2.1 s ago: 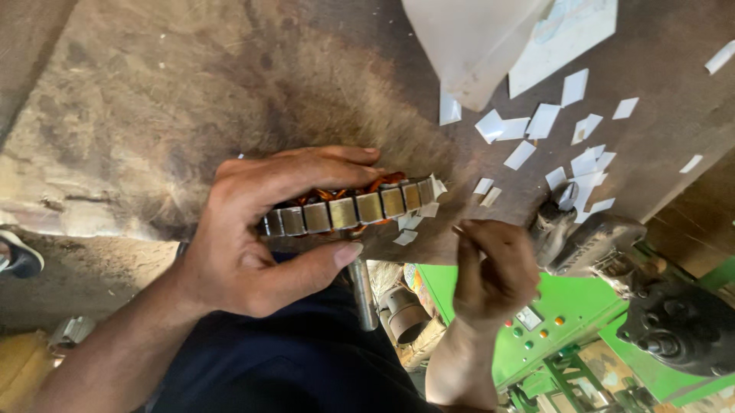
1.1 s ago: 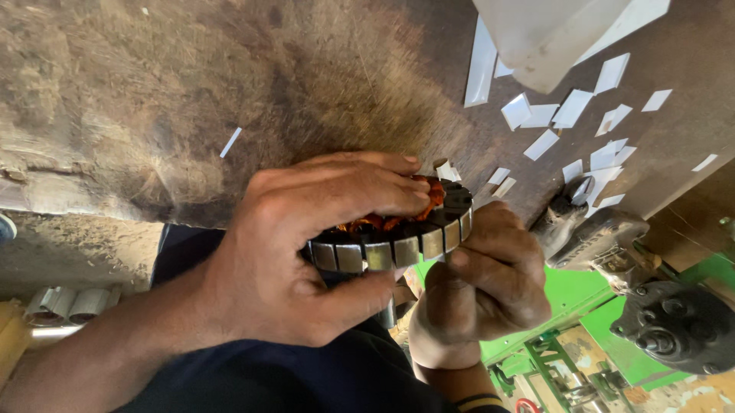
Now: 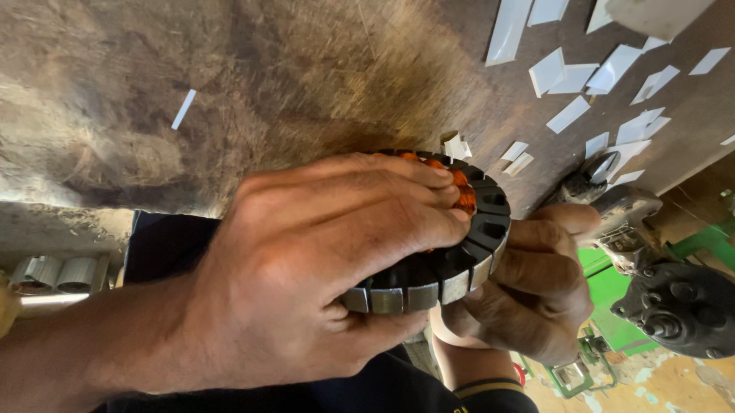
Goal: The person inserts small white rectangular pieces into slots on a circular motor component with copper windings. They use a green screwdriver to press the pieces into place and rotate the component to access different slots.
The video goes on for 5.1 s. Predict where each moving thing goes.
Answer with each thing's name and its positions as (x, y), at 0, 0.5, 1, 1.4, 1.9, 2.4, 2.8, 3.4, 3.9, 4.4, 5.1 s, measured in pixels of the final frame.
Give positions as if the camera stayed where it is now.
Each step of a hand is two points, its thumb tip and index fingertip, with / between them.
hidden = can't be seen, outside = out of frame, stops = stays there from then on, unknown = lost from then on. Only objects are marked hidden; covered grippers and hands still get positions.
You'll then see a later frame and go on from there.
round motor stator with copper windings and shaft: (413, 235) (425, 232) (410, 256) (397, 259) (401, 262) (408, 250) (422, 257) (392, 292) (372, 275) (379, 290) (380, 273)
small white insulation piece: hidden hidden hidden hidden hidden hidden hidden (454, 215) (452, 327) (449, 320) (444, 310)
left hand: (457, 299)/(472, 230) (451, 306)/(479, 246) (431, 326)/(467, 272) (445, 322)/(462, 273) (455, 303)/(456, 277) (406, 296)/(438, 233) (420, 289)/(461, 241) (384, 311)/(418, 266) (348, 330)/(395, 250) (364, 337)/(418, 255) (397, 322)/(439, 246)
right hand: (439, 265)/(465, 293) (426, 297)/(465, 306) (457, 317)/(506, 326) (470, 319)/(555, 338) (463, 337)/(595, 367) (423, 285)/(470, 292) (435, 295)/(462, 279) (448, 216)/(465, 210) (459, 331)/(480, 341) (417, 276)/(433, 282) (440, 307)/(470, 326)

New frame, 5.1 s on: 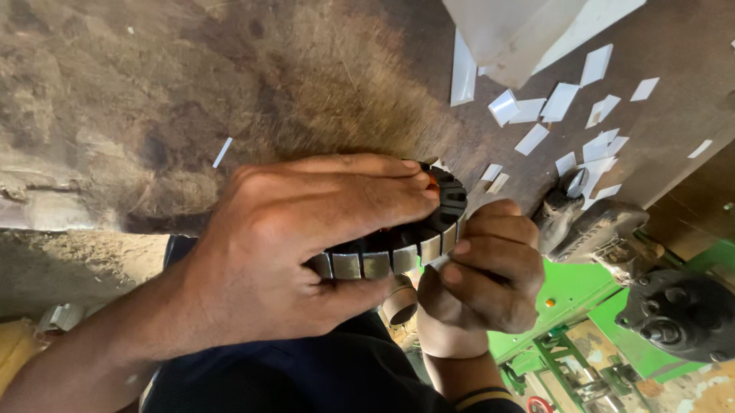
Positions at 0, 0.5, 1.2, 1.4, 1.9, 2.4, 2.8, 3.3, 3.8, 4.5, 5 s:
round motor stator with copper windings and shaft: (385, 227) (389, 225) (394, 207) (387, 201) (387, 196) (367, 201) (355, 200) (376, 207) (391, 211) (370, 220) (394, 216)
left hand: (400, 269)/(425, 200) (402, 264)/(427, 202) (404, 275)/(430, 184) (405, 258)/(433, 180) (405, 253)/(429, 167) (395, 250)/(424, 188) (391, 239)/(408, 205) (394, 262)/(420, 181) (399, 255)/(428, 181) (401, 243)/(418, 217) (420, 249)/(435, 195)
right hand: (434, 259)/(459, 276) (438, 257)/(461, 265) (409, 248)/(446, 265) (404, 247)/(438, 264) (405, 232)/(436, 251) (420, 238)/(433, 257) (426, 245)/(501, 251) (431, 245)/(500, 256) (398, 260)/(445, 256) (440, 251)/(495, 277) (431, 247)/(503, 272)

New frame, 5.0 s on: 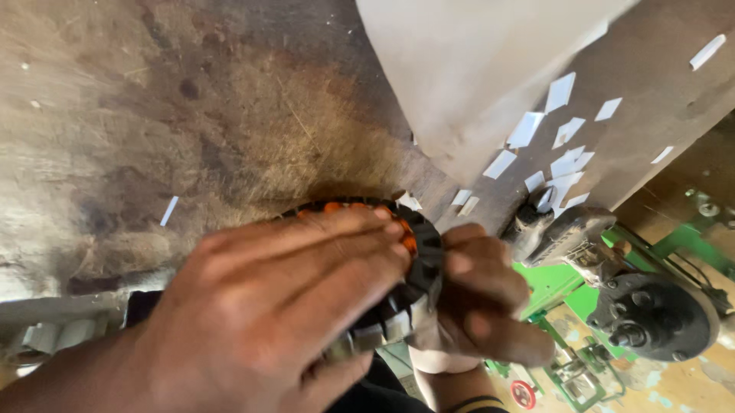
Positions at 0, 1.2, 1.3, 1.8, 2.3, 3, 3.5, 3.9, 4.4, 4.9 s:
round motor stator with copper windings and shaft: (358, 273) (404, 389) (408, 404) (400, 408) outside (374, 327) (373, 307) (383, 317) (375, 303) (374, 298)
small white insulation piece: hidden hidden hidden hidden hidden (426, 332) (434, 324) (441, 317) (452, 307) (464, 330)
left hand: (389, 309)/(397, 254) (402, 408)/(403, 350) outside/(422, 386) outside/(414, 394) outside (385, 337)/(365, 303) (375, 324)/(365, 305) (383, 332)/(359, 322) (383, 319)/(365, 300) (377, 323)/(358, 291)
right hand: (402, 297)/(476, 316) (424, 375)/outside (424, 371)/outside (416, 374)/outside (441, 376)/(442, 380) (437, 322)/(447, 328) (399, 317)/(410, 321) (402, 305)/(408, 307) (448, 328)/(460, 346) (478, 318)/(488, 329)

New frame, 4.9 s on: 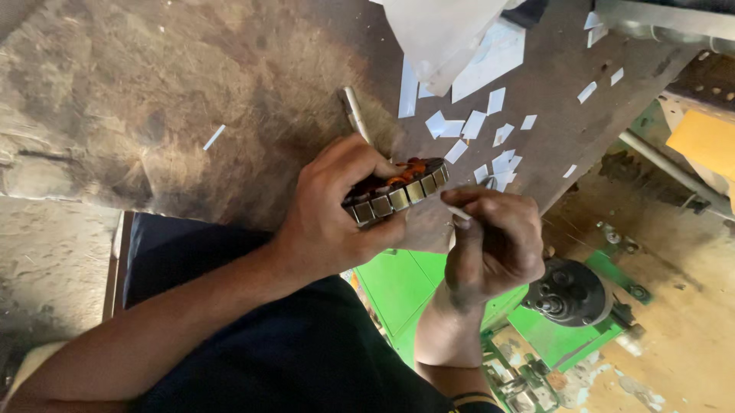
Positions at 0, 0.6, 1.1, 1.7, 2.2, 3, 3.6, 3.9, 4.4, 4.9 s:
round motor stator with copper windings and shaft: (395, 193) (396, 186) (397, 177) (396, 175) (394, 188) (377, 174) (388, 172) (412, 183) (415, 220) (386, 226)
small white insulation piece: (458, 213) (431, 203) (424, 209) (409, 205) (407, 216) hidden hidden hidden hidden hidden
left hand: (393, 215)/(385, 185) (407, 214)/(390, 181) (415, 211)/(392, 173) (408, 207)/(392, 168) (405, 225)/(394, 178) (378, 233)/(390, 162) (401, 228)/(400, 171) (417, 219)/(419, 178) (423, 241)/(419, 186) (392, 234)/(399, 188)
right hand: (468, 205)/(475, 207) (442, 202)/(446, 210) (430, 198)/(434, 200) (407, 194)/(413, 195) (401, 222)/(412, 202) (405, 171)/(471, 148) (425, 181)/(483, 150) (438, 230)/(451, 207) (477, 230)/(490, 222) (430, 232)/(439, 220)

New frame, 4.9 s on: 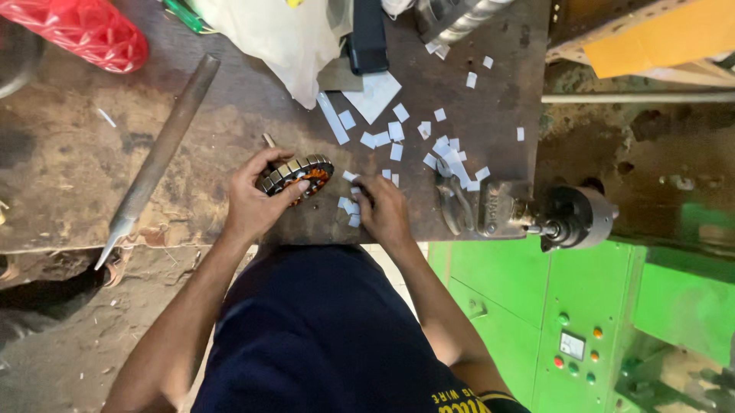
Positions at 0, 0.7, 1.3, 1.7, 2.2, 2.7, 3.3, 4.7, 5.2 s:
round motor stator with copper windings and shaft: (296, 180) (279, 182) (279, 174) (278, 177) (277, 178) (274, 174) (275, 175) hidden hidden
small white insulation piece: (356, 190) (357, 191) (304, 213) (310, 204) (310, 205) (309, 197) (306, 202) hidden (402, 252)
left hand: (304, 185)/(291, 155) (287, 193)/(272, 162) (283, 186)/(277, 150) (284, 188)/(279, 155) (285, 187)/(278, 155) (282, 186)/(276, 151) (282, 190)/(274, 151) unknown
right hand: (359, 194)/(357, 181) (360, 193)/(360, 191) (315, 210)/(309, 208) (318, 193)/(311, 197) (315, 191)/(311, 198) (310, 184)/(311, 193) (312, 191)/(305, 194) (312, 302)/(310, 291) (305, 369)/(306, 355)

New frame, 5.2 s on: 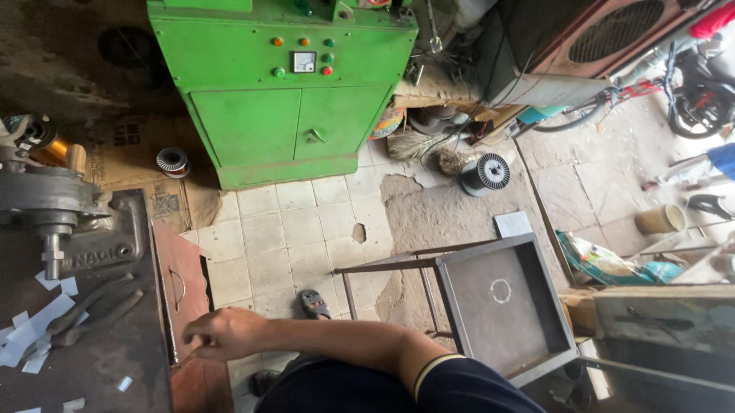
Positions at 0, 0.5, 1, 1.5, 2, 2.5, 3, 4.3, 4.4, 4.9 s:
right hand: (195, 356)/(189, 340) (218, 306)/(209, 295) (131, 314)/(102, 301) (92, 368)/(72, 354) unknown

